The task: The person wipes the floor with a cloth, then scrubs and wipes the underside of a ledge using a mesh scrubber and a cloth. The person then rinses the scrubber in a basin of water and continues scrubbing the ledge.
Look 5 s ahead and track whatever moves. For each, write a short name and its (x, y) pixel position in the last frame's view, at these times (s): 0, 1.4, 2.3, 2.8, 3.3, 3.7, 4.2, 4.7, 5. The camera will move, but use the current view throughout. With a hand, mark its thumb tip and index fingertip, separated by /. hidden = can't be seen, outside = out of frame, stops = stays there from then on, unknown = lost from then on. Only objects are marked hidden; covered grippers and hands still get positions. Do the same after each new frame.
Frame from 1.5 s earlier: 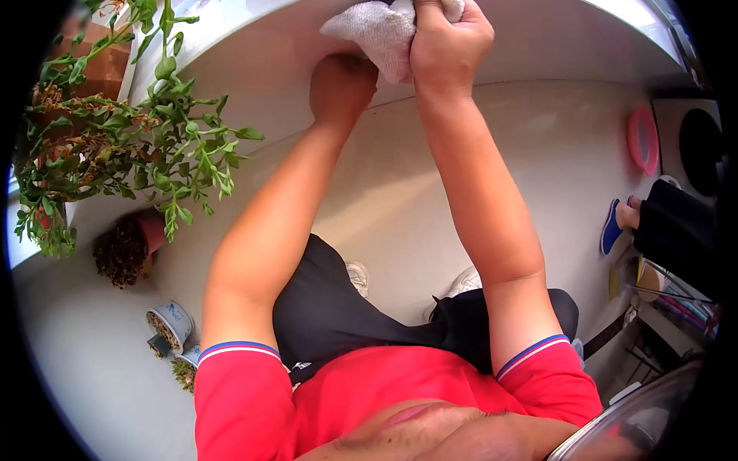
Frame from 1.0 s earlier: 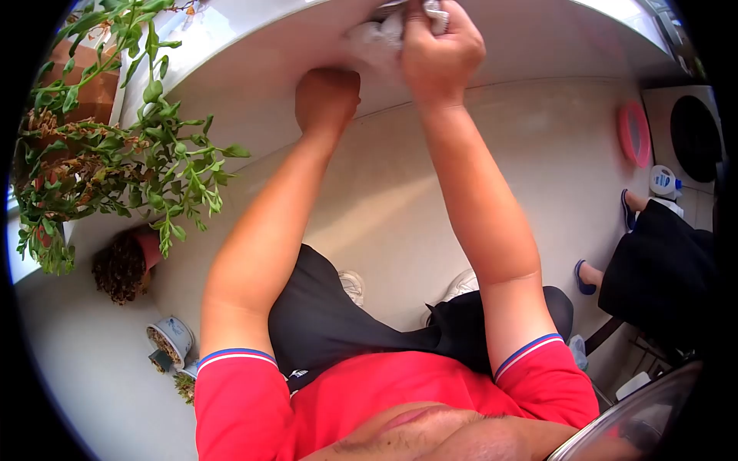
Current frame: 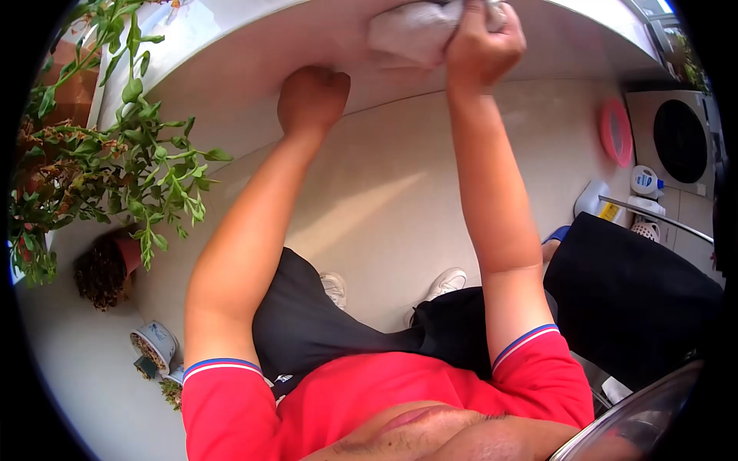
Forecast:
white cloth: (417, 31) (357, 57) (417, 109) (421, 122) (393, 109) (394, 93) (367, 91) (359, 106) (359, 99)
grey mesh scrubber: hidden hidden (388, 75) (374, 33) (379, 26) (382, 24) (387, 27) (382, 24) (383, 19)
left hand: (338, 77)/(336, 92) (342, 73)/(339, 82) (393, 72)/(384, 74) (366, 26)/(372, 32) (372, 22)/(380, 28) (317, 35)/(339, 43) (318, 30)/(338, 40) (316, 31)/(337, 44) (319, 26)/(336, 41)
right hand: outside/(447, 13) (377, 28)/(391, 37) (431, 81)/(423, 68) (430, 76)/(420, 55) (397, 23)/(389, 38) (390, 12)/(402, 29) outside/(399, 31) (398, 11)/(385, 38) (394, 10)/(388, 37)

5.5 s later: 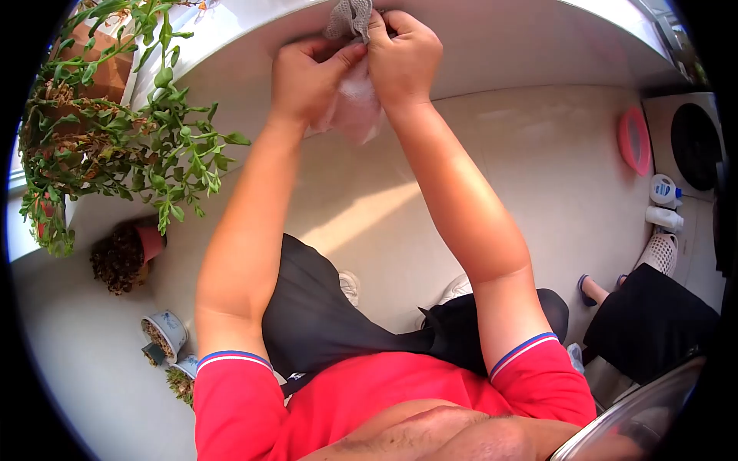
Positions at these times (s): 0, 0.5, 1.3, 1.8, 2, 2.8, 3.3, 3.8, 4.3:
white cloth: (353, 106) (366, 100) (364, 102) (363, 103) (365, 108) (358, 108) (361, 107) (354, 112) (352, 124)
grey mesh scrubber: (349, 18) (408, 14) (370, 18) (383, 19) (380, 19) (350, 23) (350, 29) (356, 25) (316, 34)
left hand: (362, 47)/(356, 46) (362, 49)/(356, 52) (365, 49)/(357, 50) (368, 53)/(360, 54) (367, 56)/(359, 57) (365, 60)/(358, 58) (367, 60)/(356, 58) (360, 66)/(353, 62) (360, 67)/(350, 67)
right hand: (370, 6)/(383, 38) outside/(435, 31) outside/(398, 36) outside/(402, 31) outside/(402, 32) (382, 7)/(382, 33) (375, 20)/(380, 45) (369, 8)/(380, 41) (348, 15)/(350, 42)

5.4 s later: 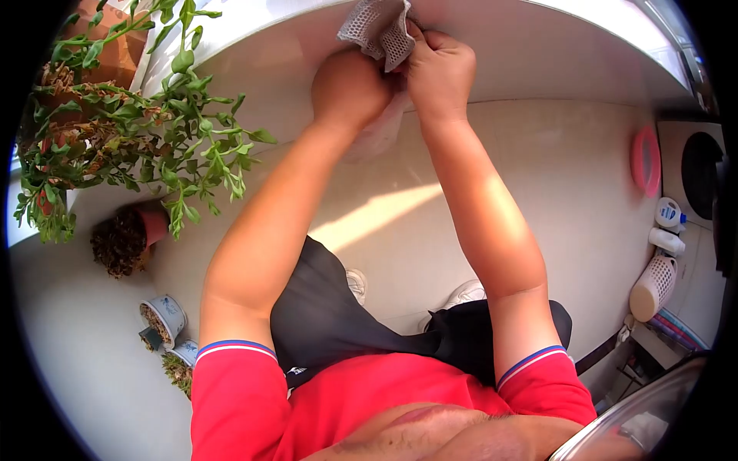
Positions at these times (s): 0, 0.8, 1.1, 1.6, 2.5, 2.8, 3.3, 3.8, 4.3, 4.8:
white cloth: (383, 124) (383, 124) (385, 122) (381, 127) (392, 121) (392, 125) (392, 122) (424, 136) (472, 141) (535, 143)
grey mesh scrubber: (378, 30) (526, 32) (472, 26) (466, 33) (445, 37) (412, 23) (381, 53) (448, 88) (474, 70) (422, 39)
left hand: (398, 65)/(382, 58) (399, 72)/(384, 73) (397, 69)/(382, 73) (394, 70)/(384, 74) (399, 68)/(389, 69) (400, 71)/(389, 76) (398, 68)/(389, 67) (439, 74)/(431, 97) (463, 62)/(467, 89) (427, 38)/(425, 43)
right hand: (391, 14)/(393, 49) (512, 27)/(503, 24) (473, 7)/(469, 28) (468, 24)/(462, 34) (455, 14)/(443, 33) (428, 2)/(428, 31) (404, 46)/(417, 65) (469, 91)/(471, 93) (491, 95)/(488, 76) (550, 108)/(545, 96)

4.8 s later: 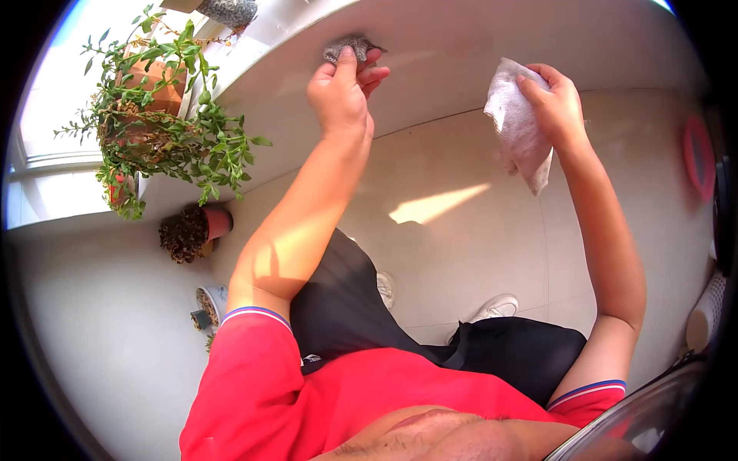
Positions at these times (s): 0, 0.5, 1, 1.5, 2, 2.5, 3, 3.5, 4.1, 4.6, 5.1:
white cloth: (518, 122) (508, 117) (505, 119) (506, 129) (499, 130) (487, 141) (489, 142) (482, 147) (482, 150) (487, 151) (492, 154)
grey mesh scrubber: (351, 50) (353, 46) (362, 58) (354, 48) (325, 39) (321, 42) (326, 48) (317, 49) (324, 34) (302, 57) (306, 45)
left hand: (351, 48)/(358, 51) (345, 37)/(353, 53) (349, 39)/(355, 52) (340, 37)/(351, 46) (314, 28)/(327, 39) (309, 29)/(316, 45) (317, 38)/(333, 52) (314, 40)/(316, 45) (311, 21)/(316, 37) (299, 44)/(305, 54) (308, 31)/(311, 48)
right hand: (519, 78)/(521, 70) (513, 78)/(514, 70) (511, 81)/(511, 73) (510, 88)/(510, 80) (502, 88)/(500, 82) (486, 102)/(487, 95) (487, 103)/(487, 97) (477, 107)/(477, 102) (478, 109)/(477, 107) (484, 112)/(483, 109) (489, 116)/(489, 113)

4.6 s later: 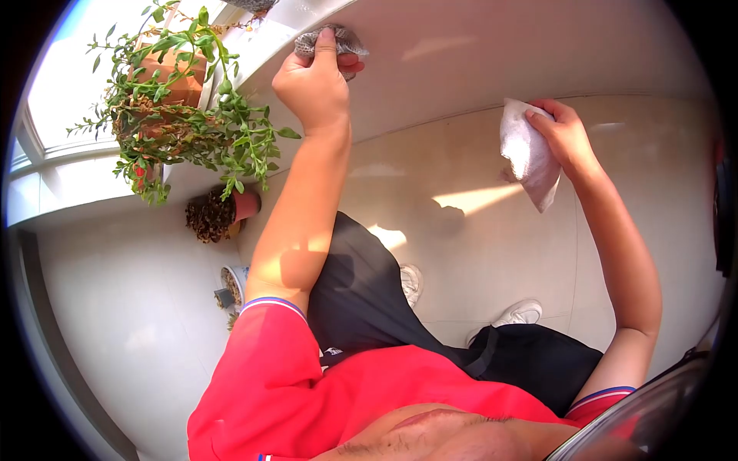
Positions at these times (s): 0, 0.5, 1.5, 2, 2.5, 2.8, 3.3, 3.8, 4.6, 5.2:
white cloth: (528, 153) (533, 156) (574, 145) stops
grey mesh scrubber: (331, 44) (335, 31) (336, 37) (341, 11) (335, 39) (338, 40) (359, 14) (358, 10) (355, 5) outside
left hand: (327, 30)/(333, 40) (336, 16)/(340, 35) (327, 22)/(334, 34) outside/(347, 16) (328, 36)/(329, 34) (332, 30)/(336, 33) (345, 0)/(347, 7) outside/(364, 11) (366, 42)/(355, 23) (314, 33)/(322, 32)
right hand: (529, 113)/(528, 108) (534, 117)/(534, 112) (556, 182)/(559, 165) (552, 183)/(558, 165) (553, 183)/(558, 165) (553, 183)/(558, 164) (553, 184)/(558, 166) (554, 184)/(559, 163) (407, 22)/(397, 16) outside

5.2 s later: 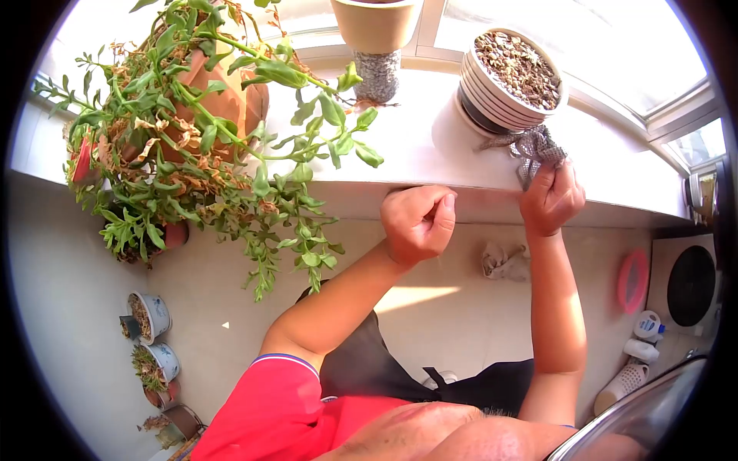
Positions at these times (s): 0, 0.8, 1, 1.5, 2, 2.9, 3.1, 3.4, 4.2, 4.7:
grey mesh scrubber: (532, 151) (517, 157) (516, 155) (515, 157) (515, 154) (512, 166) (511, 176) (476, 194) hidden hidden
left hand: (446, 197)/(450, 198) (466, 200)/(471, 196) (459, 209)/(467, 201) (413, 149)/(416, 139) (397, 172)/(401, 162) (406, 168)/(406, 155) (406, 166)/(405, 154) (409, 164)/(408, 156) (407, 175)/(410, 166) (412, 173)/(412, 166)
right hand: (549, 166)/(548, 166) (547, 172)/(545, 165) (548, 175)/(549, 166) (550, 175)/(549, 159) (550, 173)/(550, 156) (506, 195)/(518, 188) (492, 201)/(501, 201) (471, 193)/(482, 192) (466, 193)/(480, 198) (456, 194)/(466, 196)

